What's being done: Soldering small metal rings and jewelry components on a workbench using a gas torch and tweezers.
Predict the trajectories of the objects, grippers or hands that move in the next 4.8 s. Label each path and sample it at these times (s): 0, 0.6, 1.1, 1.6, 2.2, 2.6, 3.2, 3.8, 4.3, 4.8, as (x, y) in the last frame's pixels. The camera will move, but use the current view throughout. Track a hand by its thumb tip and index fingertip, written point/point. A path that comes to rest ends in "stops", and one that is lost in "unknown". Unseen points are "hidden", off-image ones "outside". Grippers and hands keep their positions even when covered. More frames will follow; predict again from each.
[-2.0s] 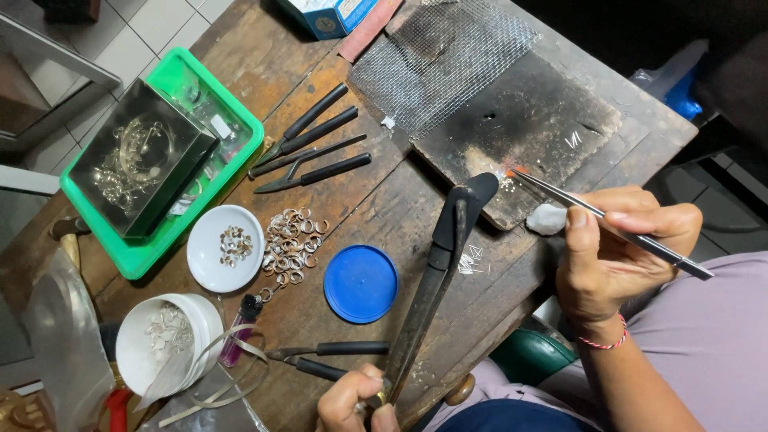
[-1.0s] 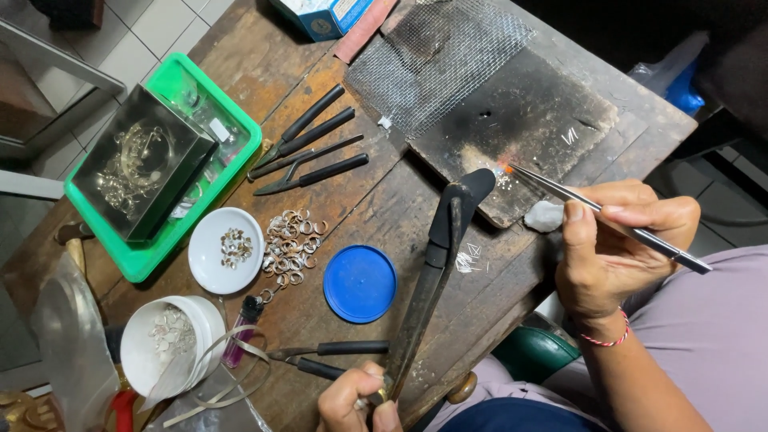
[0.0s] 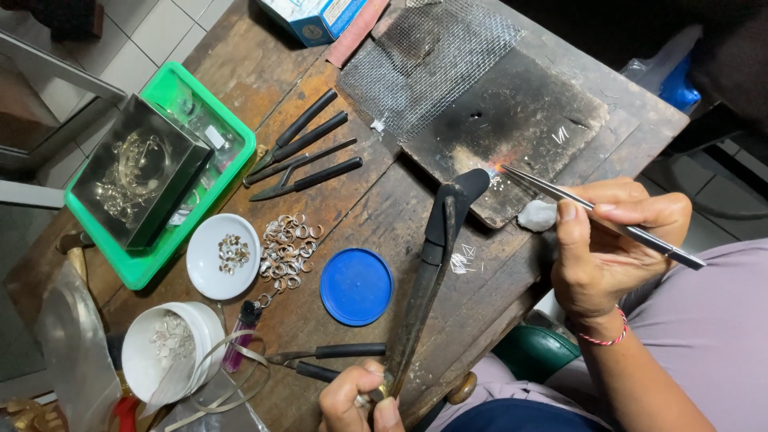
black gas torch: (425, 283) (390, 274) (398, 273) (411, 275) (418, 275) (419, 275) (420, 276) (414, 275) (419, 276) (432, 279)
long steel tweezers: (602, 216) (699, 187) (696, 175) (617, 260) (580, 269) (554, 276) (523, 302) (642, 194) (624, 205) (623, 204)
left hand: (381, 391)/(372, 378) (370, 393)/(349, 380) (374, 394)/(352, 379) (375, 404)/(361, 381) (375, 408)/(362, 383) (375, 409)/(365, 384) (375, 412)/(365, 384) (380, 397)/(363, 376) (382, 395)/(369, 374) (389, 399)/(376, 378)
right hand: (574, 198)/(614, 210) (659, 163)/(708, 178) (643, 148)/(699, 161) (581, 269)/(614, 246) (532, 274)/(558, 270) (510, 276)/(527, 269) (494, 288)/(500, 294) (607, 178)/(641, 189) (589, 187)/(627, 203) (590, 186)/(624, 202)

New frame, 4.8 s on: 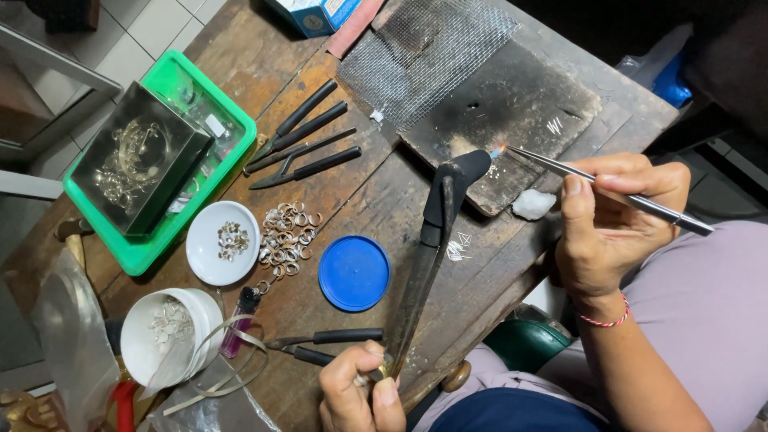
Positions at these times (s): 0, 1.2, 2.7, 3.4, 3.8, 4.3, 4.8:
black gas torch: (427, 264) (409, 262) (417, 271) (416, 271) (417, 269) stops
long steel tweezers: (610, 190) (662, 186) (593, 206) stops
left hand: (384, 378)/(372, 359) (375, 375)/(360, 357) (366, 382)/(364, 368) (368, 382)/(361, 368) (374, 380)/(364, 365) stops
right hand: (579, 172)/(610, 187) (633, 182)/(669, 186) (566, 190)/(599, 203) (559, 191)/(588, 204) stops

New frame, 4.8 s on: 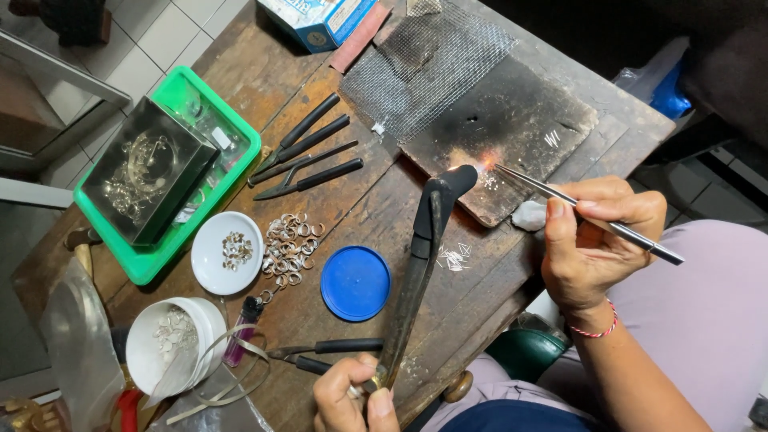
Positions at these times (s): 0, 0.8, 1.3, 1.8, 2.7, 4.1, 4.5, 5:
black gas torch: (416, 274) (422, 273) (394, 273) (424, 273) (425, 271) (425, 268) (386, 269) (401, 269)
long steel tweezers: (589, 214) (591, 213) (592, 213) (593, 212) (595, 211) (602, 207) (640, 200) (691, 147)
left hand: (378, 388)/(366, 370) (380, 382)/(369, 368) (371, 392)/(351, 373) (384, 383)/(372, 364) (384, 380)/(372, 363) (387, 378)/(375, 360) (372, 387)/(348, 369) (378, 384)/(359, 371)
right hand: (560, 197)/(588, 210) (562, 196)/(590, 208) (564, 196)/(590, 211) (566, 196)/(594, 208) (568, 195)/(597, 208) (571, 191)/(607, 205) (606, 183)/(642, 195) (639, 133)/(706, 130)

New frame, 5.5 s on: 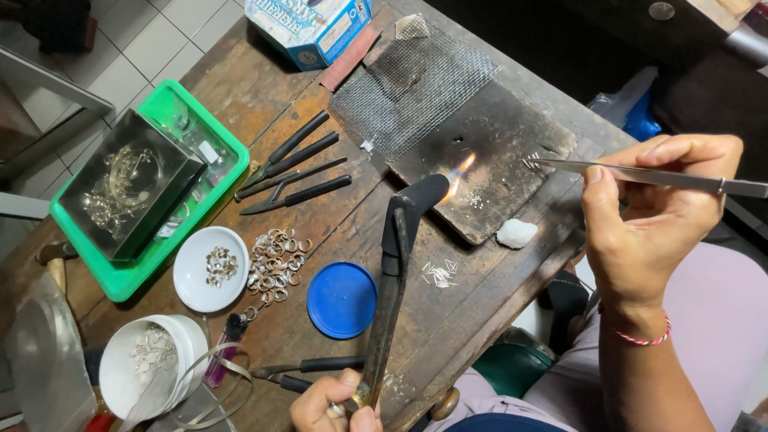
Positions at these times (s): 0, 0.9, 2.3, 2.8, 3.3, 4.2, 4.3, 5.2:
black gas torch: (391, 283) (396, 284) (406, 287) (415, 287) stops
long steel tweezers: (655, 176) (636, 185) (569, 229) (576, 230) stops
left hand: (368, 395)/(352, 402) (366, 406)/(346, 388) (366, 403)/(356, 383) (370, 399)/(362, 383) (371, 400)/(359, 382) (373, 395)/(361, 381) (373, 394)/(364, 379) (376, 393)/(367, 379)
right hand: (605, 160)/(656, 161) (586, 165)/(627, 168) (542, 211)/(573, 225) (552, 214)/(583, 228) (548, 212)/(577, 227) stops

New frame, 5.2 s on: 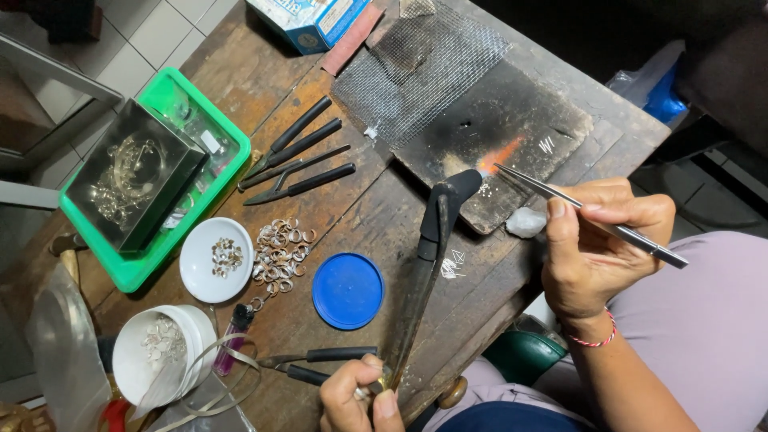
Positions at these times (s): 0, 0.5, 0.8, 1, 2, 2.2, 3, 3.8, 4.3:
black gas torch: (422, 277) (389, 276) (393, 276) (396, 275) (402, 273) (405, 273) (401, 273) stops
long steel tweezers: (590, 215) (610, 208) (661, 196) (688, 170) (660, 170) (654, 178) (580, 215) (598, 212) (598, 213)
left hand: (381, 386)/(373, 371) (369, 398)/(349, 378) (371, 395)/(352, 377) (369, 394)/(353, 375) (373, 390)/(355, 373) (374, 393)/(356, 371) stops
right hand: (561, 197)/(593, 213) (578, 193)/(619, 207) (617, 175)/(675, 188) (645, 150)/(682, 179) (612, 153)/(617, 175) (610, 155)/(631, 179) (540, 206)/(595, 208) (561, 197)/(615, 208) (558, 200)/(614, 206)

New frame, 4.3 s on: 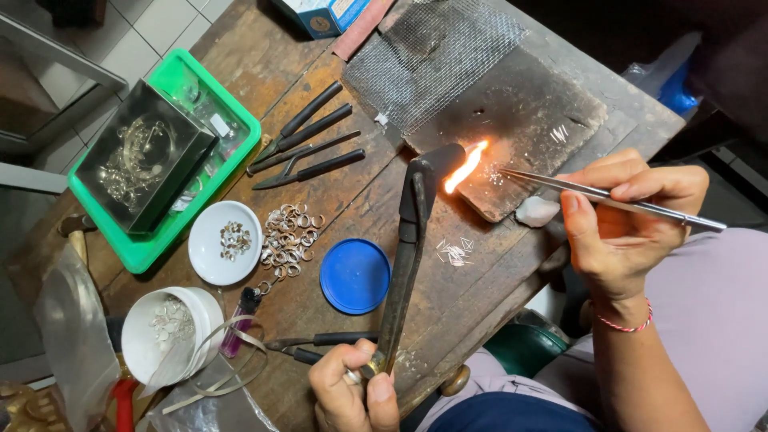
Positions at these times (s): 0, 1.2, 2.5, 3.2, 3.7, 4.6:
black gas torch: (407, 257) (400, 255) (414, 248) (421, 247) (404, 249) (431, 258)
long steel tweezers: (613, 199) (618, 217) (597, 266) (517, 268) (636, 188) (608, 197)
left hand: (380, 378)/(359, 355) (376, 373)/(360, 351) (383, 382)/(367, 350) (386, 382)/(370, 346) (376, 378)/(361, 351) (388, 375)/(378, 355)
right hand: (572, 187)/(629, 192) (587, 191)/(633, 218) (553, 262)/(608, 256) (492, 257)/(494, 258) (598, 172)/(640, 185) (578, 177)/(609, 194)

